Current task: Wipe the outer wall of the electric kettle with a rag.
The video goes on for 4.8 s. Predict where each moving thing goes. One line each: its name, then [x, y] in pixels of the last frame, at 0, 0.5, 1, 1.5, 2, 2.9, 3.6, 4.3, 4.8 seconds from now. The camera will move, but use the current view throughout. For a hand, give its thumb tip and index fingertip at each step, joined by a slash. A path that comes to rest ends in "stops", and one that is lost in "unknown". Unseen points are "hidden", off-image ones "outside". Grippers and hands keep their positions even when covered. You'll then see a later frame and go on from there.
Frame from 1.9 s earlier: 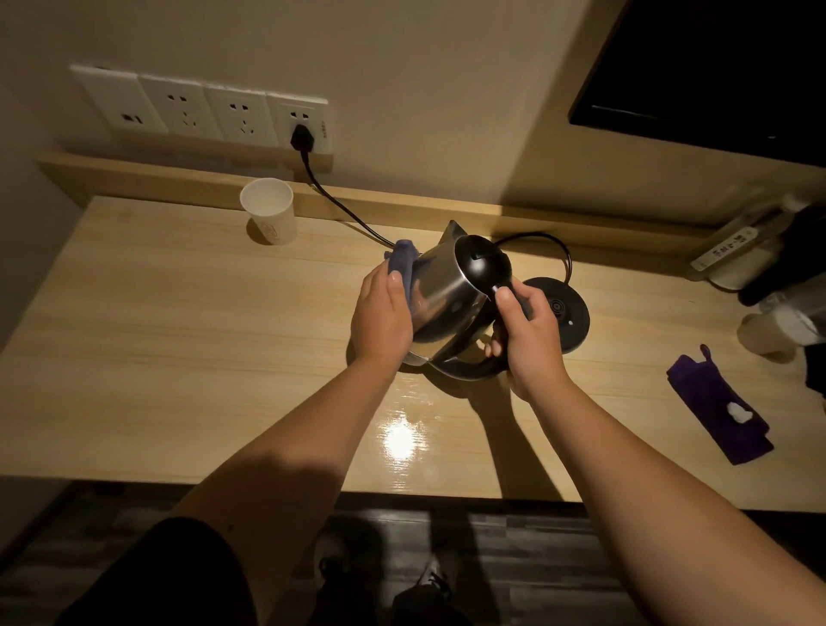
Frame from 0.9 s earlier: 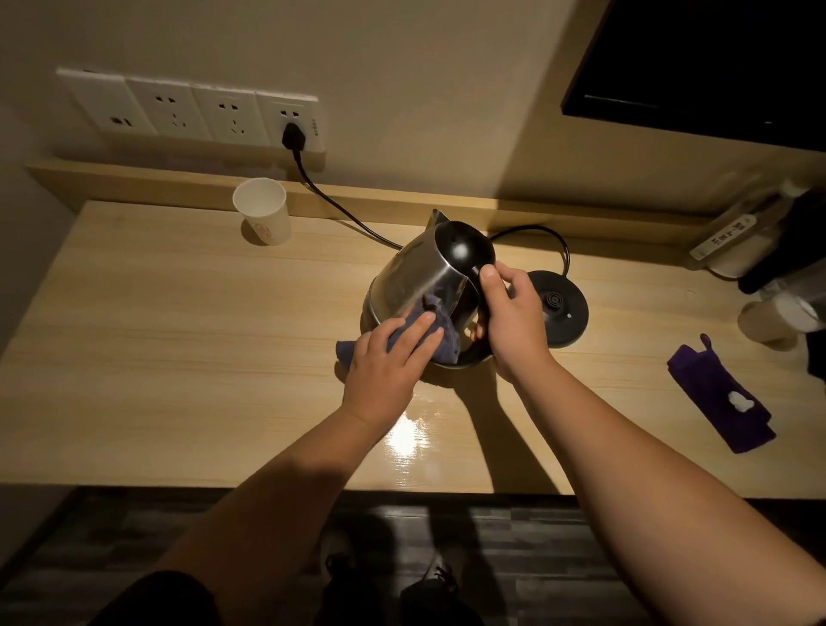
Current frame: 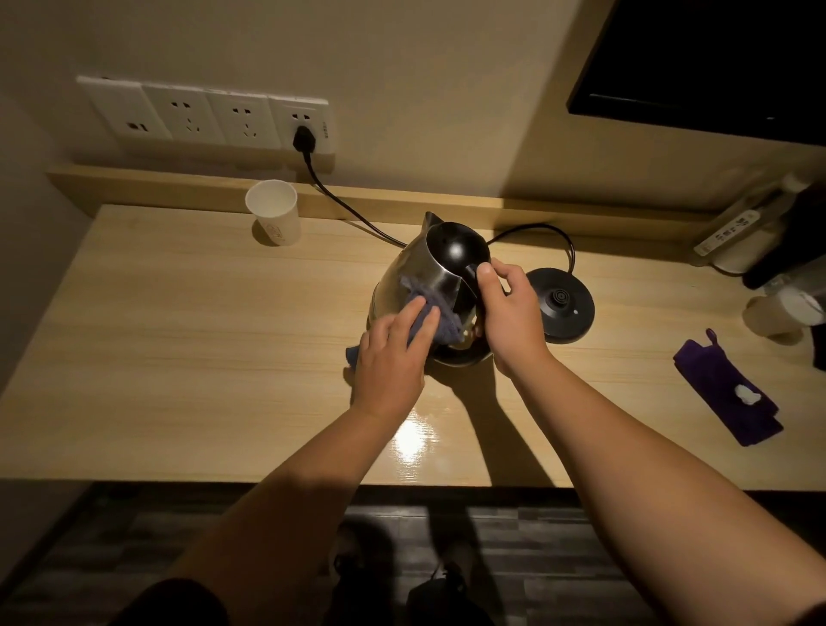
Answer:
stainless steel electric kettle: [434, 281] [435, 282] [433, 286] [438, 287] [437, 294] [443, 321] [464, 318] [461, 325] [445, 346]
blue-gray rag: [419, 320] [420, 300] [406, 361] [402, 360] [374, 314] [383, 353] [418, 331] [403, 326] [390, 370]
left hand: [408, 362]/[427, 312] [416, 333]/[428, 283] [396, 402]/[413, 348] [393, 401]/[409, 348] [363, 323]/[371, 291] [381, 320]/[396, 313] [406, 316]/[410, 287] [388, 312]/[399, 306] [376, 339]/[392, 333]
right hand: [485, 264]/[484, 260] [485, 267]/[482, 261] [488, 266]/[484, 263] [501, 266]/[492, 268] [489, 273]/[485, 264] [477, 283]/[484, 288] [532, 289]/[530, 315] [530, 293]/[527, 320] [484, 285]/[492, 312]

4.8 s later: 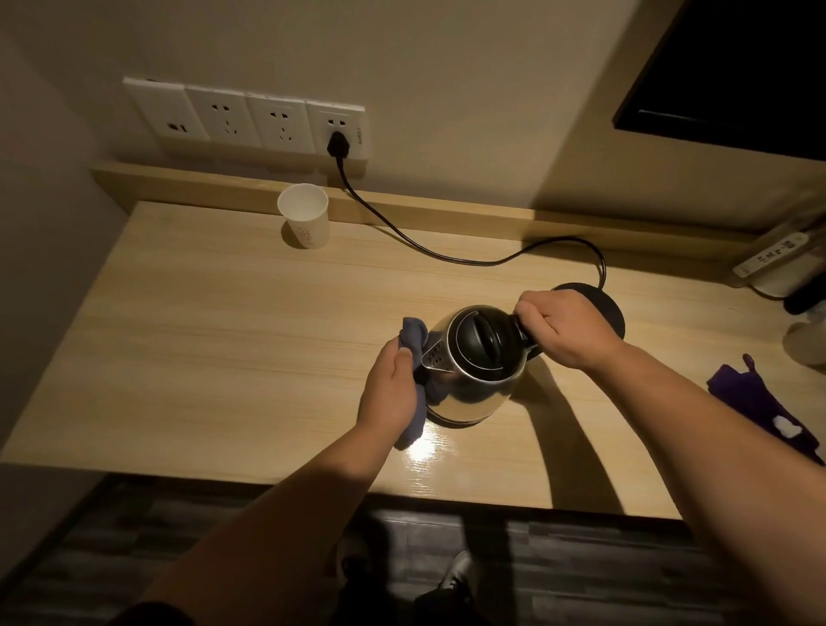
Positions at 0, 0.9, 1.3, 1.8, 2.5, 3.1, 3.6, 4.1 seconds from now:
stainless steel electric kettle: [475, 361] [479, 364] [493, 362] [513, 355] [513, 360] [510, 363] [494, 365] [502, 363]
blue-gray rag: [416, 381] [388, 365] [397, 369] [455, 348] [504, 319] [511, 320] [433, 334] [483, 328]
left hand: [403, 349]/[419, 343] [375, 342]/[392, 341] [386, 340]/[405, 340] [441, 324]/[462, 321] [496, 316]/[500, 295] [499, 318]/[503, 298] [427, 313]/[429, 338] [468, 324]/[482, 304]
right hand: [519, 301]/[524, 329] [487, 294]/[518, 266] [500, 287]/[509, 258] [527, 290]/[525, 252] [518, 286]/[511, 250] [514, 286]/[505, 251] [503, 293]/[496, 253] [507, 291]/[500, 253]

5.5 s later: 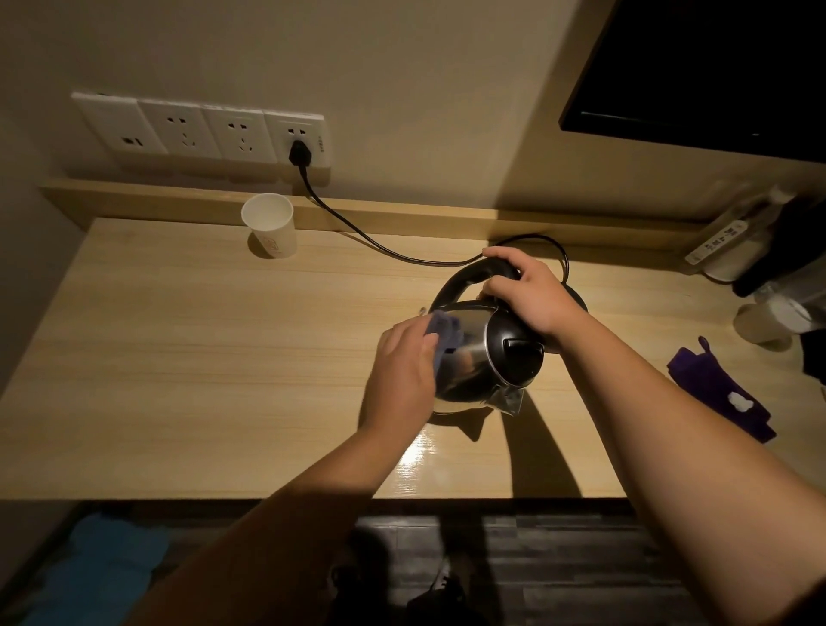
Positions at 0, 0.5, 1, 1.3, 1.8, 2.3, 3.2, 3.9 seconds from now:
stainless steel electric kettle: [475, 354] [471, 352] [466, 354] [460, 352] [458, 350] [456, 347] [452, 351] [454, 365]
blue-gray rag: [443, 336] [409, 340] [480, 336] [397, 338] [438, 351] [397, 353] [383, 350] [393, 354]
left hand: [424, 331]/[434, 313] [404, 344]/[404, 326] [468, 340]/[469, 316] [390, 344]/[391, 333] [423, 347]/[431, 325] [387, 354]/[386, 338] [365, 327]/[376, 329] [389, 324]/[397, 332]
right hand: [485, 287]/[481, 250] [486, 285]/[482, 250] [484, 285]/[481, 256] [484, 286]/[483, 255] [483, 282]/[484, 254] [490, 280]/[493, 255] [481, 282]/[484, 257] [468, 294]/[465, 255]

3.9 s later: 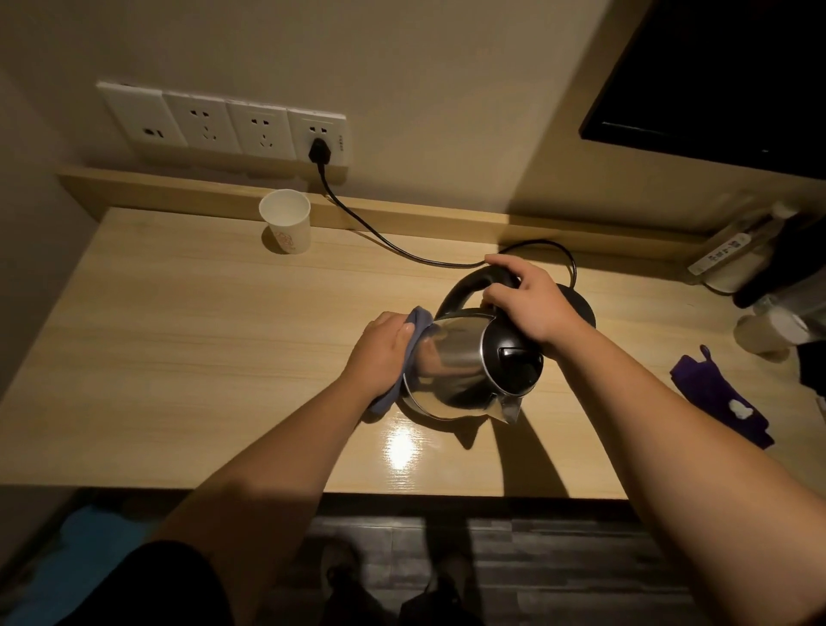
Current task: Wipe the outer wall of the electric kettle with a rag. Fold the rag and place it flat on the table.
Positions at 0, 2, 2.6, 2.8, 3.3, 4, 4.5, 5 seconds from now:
stainless steel electric kettle: [470, 363] [497, 333] stops
blue-gray rag: [407, 351] [340, 381] [278, 402] [269, 405] [337, 379] [368, 396] [331, 400] [335, 403]
left hand: [404, 321]/[411, 330] [352, 333]/[363, 350] [320, 349]/[330, 369] [303, 337]/[311, 368] [312, 375]/[311, 380] [314, 397]/[322, 383] [288, 395]/[296, 389] [278, 427]/[286, 418]
right hand: [486, 293]/[484, 256] [556, 290]/[566, 301] [322, 369]/[316, 312] [318, 369]/[320, 356] [393, 363]/[392, 346] [401, 388]/[400, 376] [373, 395]/[374, 387] [372, 430]/[371, 417]

